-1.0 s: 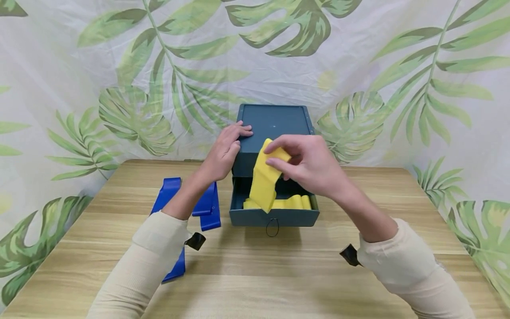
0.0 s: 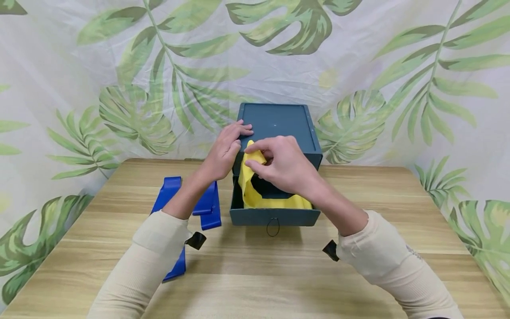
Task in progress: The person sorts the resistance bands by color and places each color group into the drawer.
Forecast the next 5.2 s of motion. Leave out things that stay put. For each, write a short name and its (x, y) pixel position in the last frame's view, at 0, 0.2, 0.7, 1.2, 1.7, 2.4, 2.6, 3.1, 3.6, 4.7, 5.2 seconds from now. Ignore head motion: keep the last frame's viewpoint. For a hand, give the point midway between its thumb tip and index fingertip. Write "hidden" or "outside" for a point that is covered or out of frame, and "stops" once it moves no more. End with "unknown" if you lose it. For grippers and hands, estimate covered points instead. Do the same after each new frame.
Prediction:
yellow resistance band: (249, 177) (249, 177) (250, 177) (261, 192) (273, 198) (275, 200) (275, 200) (275, 200) hidden hidden hidden
teal drawer: (274, 211) (274, 211) (274, 211) (274, 211) (274, 211) (274, 211) (274, 211) (275, 205) (272, 189) stops
left hand: (237, 138) (237, 138) (237, 138) (237, 137) (238, 137) (237, 137) (237, 137) (237, 137) (237, 137) (259, 183) (262, 209)
right hand: (237, 159) (237, 158) (238, 157) (257, 186) (277, 200) (272, 221) (260, 235) (262, 229) (269, 201) (303, 141) (300, 141)

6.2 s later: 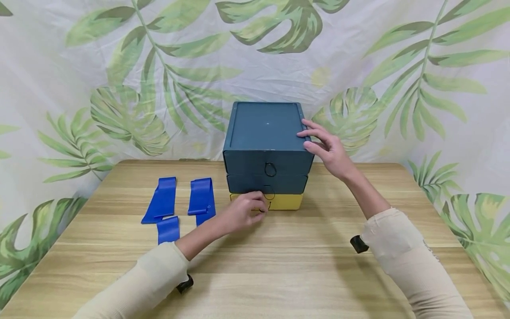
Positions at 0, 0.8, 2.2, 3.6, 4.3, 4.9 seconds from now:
yellow drawer: (272, 202) (270, 206) (267, 216) stops
left hand: (256, 214) (257, 219) (257, 240) (195, 178) (194, 186) (194, 180)

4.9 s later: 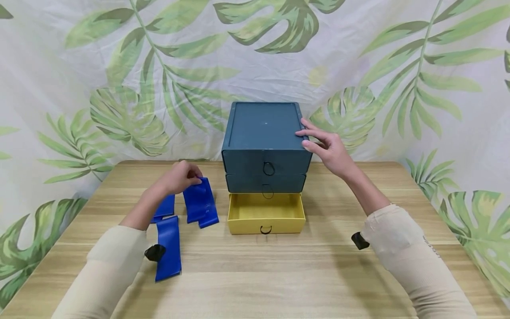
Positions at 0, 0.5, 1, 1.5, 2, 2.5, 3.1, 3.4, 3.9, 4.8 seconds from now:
blue resistance band: (201, 202) (204, 190) (203, 187) (205, 190) (213, 190) (238, 197) (255, 200) (263, 199) (283, 195) (297, 198)
left hand: (193, 179) (195, 169) (197, 166) (199, 167) (206, 167) (229, 180) (249, 185) (259, 183) (281, 177) (295, 188)

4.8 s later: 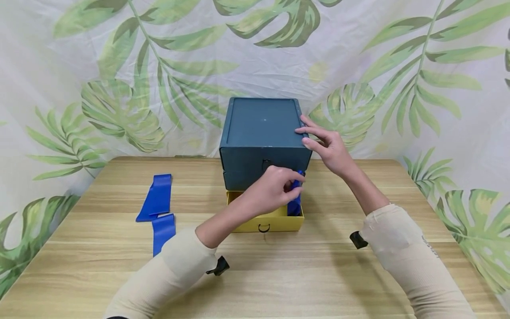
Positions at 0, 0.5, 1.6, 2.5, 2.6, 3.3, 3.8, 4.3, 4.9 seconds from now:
blue resistance band: (296, 197) (275, 209) (266, 210) (262, 213) stops
blue resistance band: (164, 231) (164, 231) (164, 231) (164, 231) (164, 231) (165, 247) (171, 240) (191, 223) (199, 214)
left hand: (294, 186) (262, 204) (242, 208) (213, 202) (204, 201) (164, 218) (173, 212) (187, 201) (194, 195)

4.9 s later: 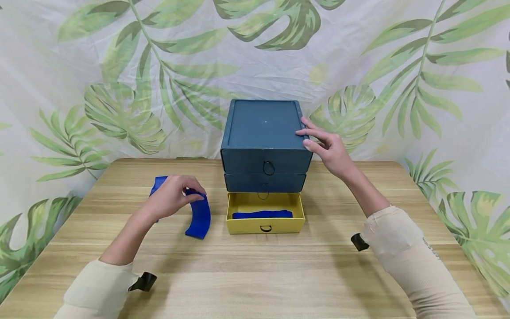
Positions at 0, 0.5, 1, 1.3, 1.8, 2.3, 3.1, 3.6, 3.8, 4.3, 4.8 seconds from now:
blue resistance band: (200, 215) (210, 201) (209, 203) (216, 195) (233, 195) (263, 193) (291, 194) (299, 203) (287, 206) (272, 210) (268, 211)
left hand: (195, 196) (200, 187) (202, 179) (207, 180) (224, 180) (254, 182) (284, 181) (293, 194) (281, 198) (256, 206) (247, 208)

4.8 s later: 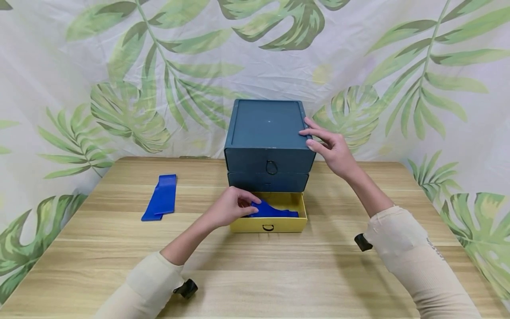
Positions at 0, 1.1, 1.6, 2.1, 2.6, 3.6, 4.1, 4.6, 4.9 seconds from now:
blue resistance band: (162, 198) (162, 198) (162, 198) (162, 198) (165, 200) (167, 196) (182, 187) (190, 184) (197, 179)
left hand: (250, 207) (244, 209) (214, 191) (168, 173) (162, 175) (163, 174) (172, 170) (181, 162) (184, 160)

